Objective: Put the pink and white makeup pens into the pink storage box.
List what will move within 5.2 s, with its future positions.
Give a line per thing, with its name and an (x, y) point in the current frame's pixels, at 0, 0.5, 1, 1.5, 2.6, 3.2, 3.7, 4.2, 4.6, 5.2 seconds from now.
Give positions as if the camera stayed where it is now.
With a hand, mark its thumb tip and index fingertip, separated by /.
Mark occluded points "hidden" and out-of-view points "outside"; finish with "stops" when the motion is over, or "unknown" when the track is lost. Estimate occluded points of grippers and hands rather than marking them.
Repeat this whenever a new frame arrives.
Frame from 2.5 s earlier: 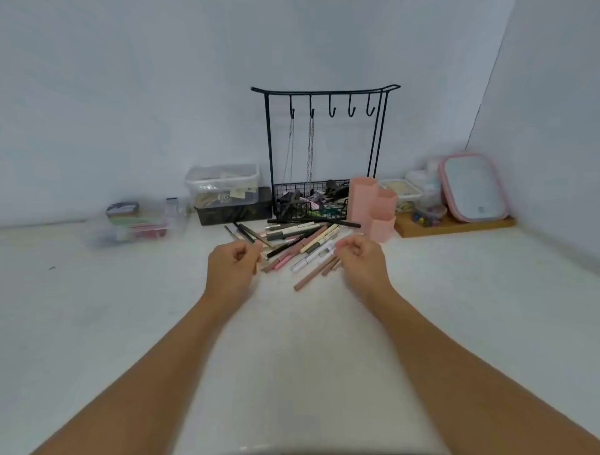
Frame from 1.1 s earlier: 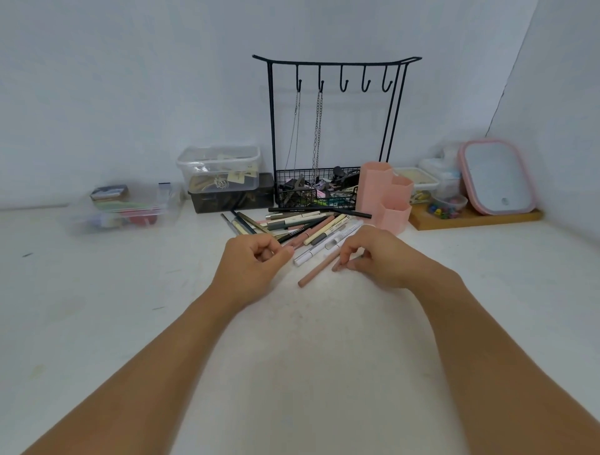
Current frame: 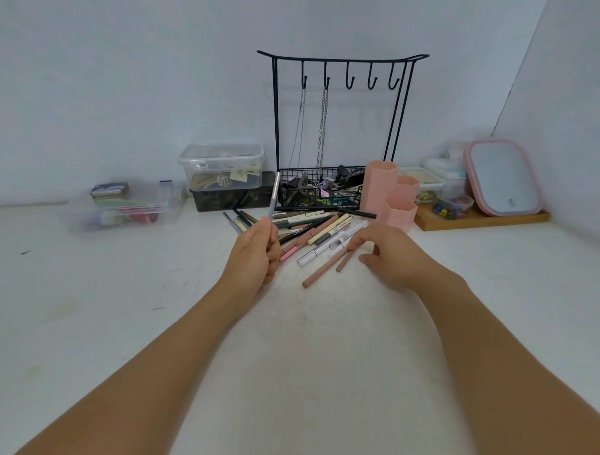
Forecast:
slim grey and white makeup pen: (273, 205) (277, 208) (303, 215) (300, 215) (285, 208) (306, 219) (262, 205) (270, 206) (274, 204) hidden
pale pink makeup pen: (346, 260) (335, 227) (313, 221) (305, 213) (287, 211) (305, 225) (265, 209) (274, 211) (273, 215) (277, 221)
pale pink makeup pen: (324, 268) (324, 268) (324, 268) (324, 268) (325, 220) (312, 233) (270, 210) (278, 215) (278, 220) (287, 227)
white makeup pen: (348, 235) hidden hidden hidden hidden hidden (341, 248) (340, 250) (334, 218) (299, 229)
left hand: (269, 220)/(271, 243) (274, 227)/(287, 235) (311, 245)/(311, 246) (301, 230)/(308, 251) (286, 223)/(296, 247) (314, 242)/(323, 250) (281, 219)/(274, 242) (295, 230)/(273, 250) (307, 230)/(283, 250) (314, 241)/(303, 260)
right hand: (360, 256)/(348, 249) (345, 233)/(341, 237) (311, 226)/(299, 234) (325, 221)/(321, 220) (326, 218)/(320, 209) (315, 222)/(301, 232) (350, 250)/(340, 243) (346, 249)/(340, 244) (337, 210)/(332, 214) (317, 225)/(311, 218)

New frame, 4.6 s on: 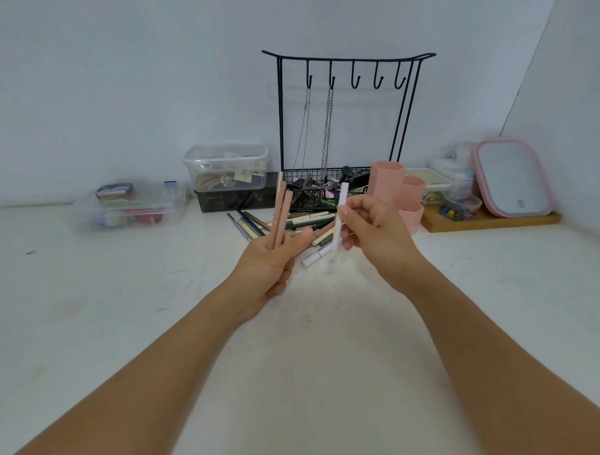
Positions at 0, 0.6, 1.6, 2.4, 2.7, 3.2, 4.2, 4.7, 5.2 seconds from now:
pale pink makeup pen: (277, 216) (281, 222) (260, 214) (267, 220) (275, 223) (267, 220) (260, 217) hidden hidden
pale pink makeup pen: (283, 220) (291, 228) hidden (272, 218) (282, 223) (273, 218) (266, 216) hidden hidden
white makeup pen: (339, 219) (304, 229) (270, 219) (281, 225) (287, 230) (280, 225) (273, 227) (249, 219) (227, 212)
black makeup pen: hidden hidden hidden (347, 212) (343, 212) (356, 215) (347, 198) (245, 213) (205, 210)
left hand: (312, 231)/(288, 251) (319, 243)/(308, 261) (305, 230)/(291, 250) (301, 233)/(297, 247) (306, 238)/(306, 244) (300, 229)/(280, 251) (295, 226)/(284, 248) (289, 222)/(285, 236) (238, 225)/(241, 235)
right hand: (343, 210)/(337, 215) (322, 226)/(316, 219) (332, 206)/(328, 205) (357, 231)/(357, 209) (350, 228)/(359, 213) (374, 228)/(372, 228) (366, 218)/(365, 221) (274, 258)/(268, 251) (326, 248)/(313, 240)

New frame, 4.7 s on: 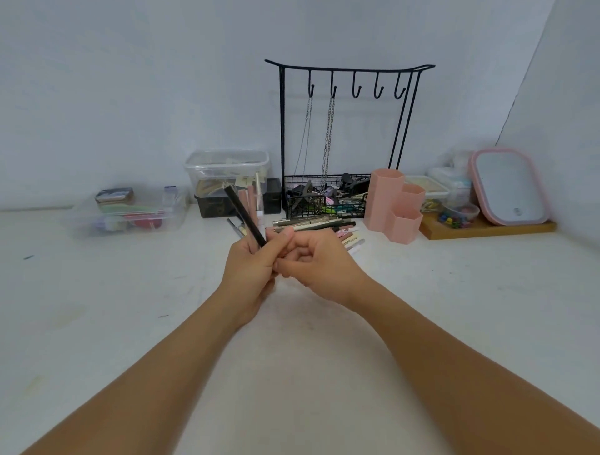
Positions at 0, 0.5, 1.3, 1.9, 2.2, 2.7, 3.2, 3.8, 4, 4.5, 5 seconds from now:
white makeup pen: (250, 226) (228, 218) (232, 226) (230, 224) hidden hidden hidden hidden hidden hidden hidden
black makeup pen: (247, 220) (207, 217) (213, 227) (211, 222) (237, 216) (280, 225) (209, 213) (217, 214) (243, 217) hidden hidden
white makeup pen: (330, 263) (330, 263) (319, 270) (308, 246) (293, 241) (266, 240) (208, 216) (214, 217) (229, 221) (242, 221) (207, 213)
slim silver-grey makeup pen: hidden hidden hidden (323, 267) (323, 267) (323, 267) (335, 263) (315, 216) (292, 225) (258, 210) (218, 202)
left hand: (291, 229)/(287, 243) (240, 231)/(242, 242) (241, 238)/(239, 240) (239, 227)/(237, 243) (259, 218)/(246, 244) (297, 258)/(288, 261) (254, 226)/(239, 236) (253, 215)/(249, 239) (284, 234)/(271, 245) (278, 229)/(273, 238) (250, 223)/(239, 241)
right hand: (276, 265)/(270, 258) (327, 255)/(314, 247) (325, 268)/(317, 266) (314, 225)/(308, 222) (314, 220)/(308, 223) (286, 235)/(284, 229) (345, 265)/(338, 259) (318, 216)/(315, 221) (299, 219)/(297, 215) (305, 229)/(302, 220) (333, 257)/(328, 255)

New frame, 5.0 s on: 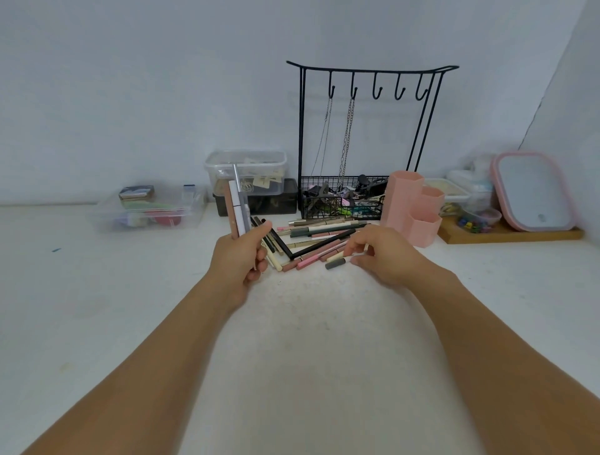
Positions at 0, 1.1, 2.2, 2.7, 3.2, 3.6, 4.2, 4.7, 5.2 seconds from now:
pink hexagonal storage box: (412, 207) (412, 207) (412, 207) (412, 207) (413, 220) (415, 237) stops
black makeup pen: hidden hidden (278, 224) (287, 228) (285, 229) (284, 229) (332, 233) (335, 250) (482, 184)
white makeup pen: (238, 211) (286, 230) (283, 225) (294, 232) (275, 227) (292, 230) (338, 238) (340, 253) (480, 190)
slim silver-grey makeup pen: (242, 201) (296, 212) (287, 203) (300, 205) (285, 205) (302, 202) hidden hidden hidden
cream makeup pen with grey cap: (349, 259) (296, 240) (294, 234) (300, 236) (283, 234) (300, 234) (347, 243) (352, 240) (494, 196)
pale yellow makeup pen: (346, 252) hidden (318, 234) (305, 237) (289, 229) (309, 227) (357, 236) (358, 238) (499, 200)
left hand: (269, 222)/(258, 240) (315, 250)/(304, 258) (311, 231)/(308, 252) (323, 252)/(315, 254) (312, 245)/(299, 256) (322, 253)/(304, 261) (302, 230)/(335, 240) (290, 225)/(310, 237) (303, 231)/(318, 253)
right hand: (350, 259)/(345, 257) (300, 242)/(299, 241) (320, 226)/(314, 218) (356, 207)/(349, 211) (402, 234)/(404, 234) (322, 205)/(335, 190) (327, 194)/(325, 217) (319, 222)/(320, 239) (499, 148)/(493, 167)

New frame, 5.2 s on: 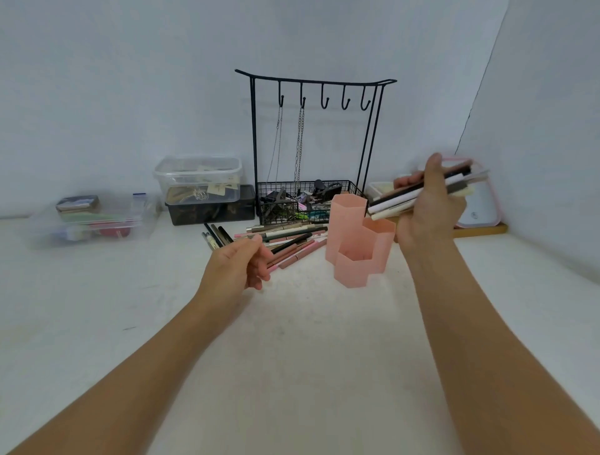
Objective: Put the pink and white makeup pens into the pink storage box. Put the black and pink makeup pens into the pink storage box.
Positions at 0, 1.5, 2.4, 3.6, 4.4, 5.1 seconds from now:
cream makeup pen with grey cap: (424, 199) hidden (379, 212) stops
pale yellow makeup pen: (429, 202) (377, 208) (378, 202) stops
dusty rose makeup pen: (302, 254) (302, 254) (302, 254) (290, 259) (267, 244) (173, 214)
left hand: (257, 237)/(273, 258) (265, 243)/(274, 263) (239, 234)/(247, 253) (229, 243)/(236, 249) (214, 223)/(228, 235) (186, 238)/(199, 233)
right hand: (429, 155)/(425, 172) (352, 241)/(366, 210) (303, 267)/(318, 260) (287, 263)/(286, 259) (262, 208)/(259, 206) (229, 278)/(242, 271)

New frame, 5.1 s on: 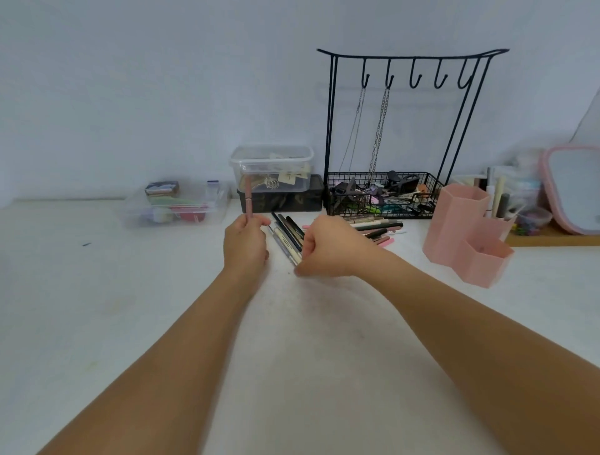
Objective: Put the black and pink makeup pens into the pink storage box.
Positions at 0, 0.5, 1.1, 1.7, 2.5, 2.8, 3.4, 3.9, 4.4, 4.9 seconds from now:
dusty rose makeup pen: (248, 202) (252, 210) (263, 212) (254, 206) (297, 210) (297, 211) (258, 201) (261, 206) (286, 208) (264, 200)
cream makeup pen: (289, 248) (287, 250) (266, 212) (264, 202) (308, 221) (311, 211) (269, 202) (275, 206) (300, 207) hidden
bright pink and silver makeup pen: (377, 247) (377, 247) (377, 247) (363, 272) (325, 217) (320, 206) (268, 196) (274, 202) (298, 199) (267, 192)
rose-brown makeup pen: (339, 259) (339, 259) (339, 259) (339, 259) (339, 259) (339, 259) (339, 259) (337, 255) (311, 203) (272, 201)
left hand: (257, 227)/(270, 222) (256, 231)/(267, 230) (273, 210)/(288, 212) (275, 211)/(272, 232) (320, 220)/(337, 241) (328, 225)/(308, 248) (284, 206)/(277, 236) (290, 221)/(280, 241) (332, 221)/(325, 242) (296, 210)/(290, 234)
right hand: (299, 271)/(312, 265) (303, 267)/(317, 259) (280, 246)/(285, 257) (363, 272)/(356, 267) (325, 197)/(321, 199) (316, 202)/(313, 201) (343, 259)/(336, 255) (348, 262)/(339, 253) (310, 207)/(310, 211) (334, 225)/(329, 220)

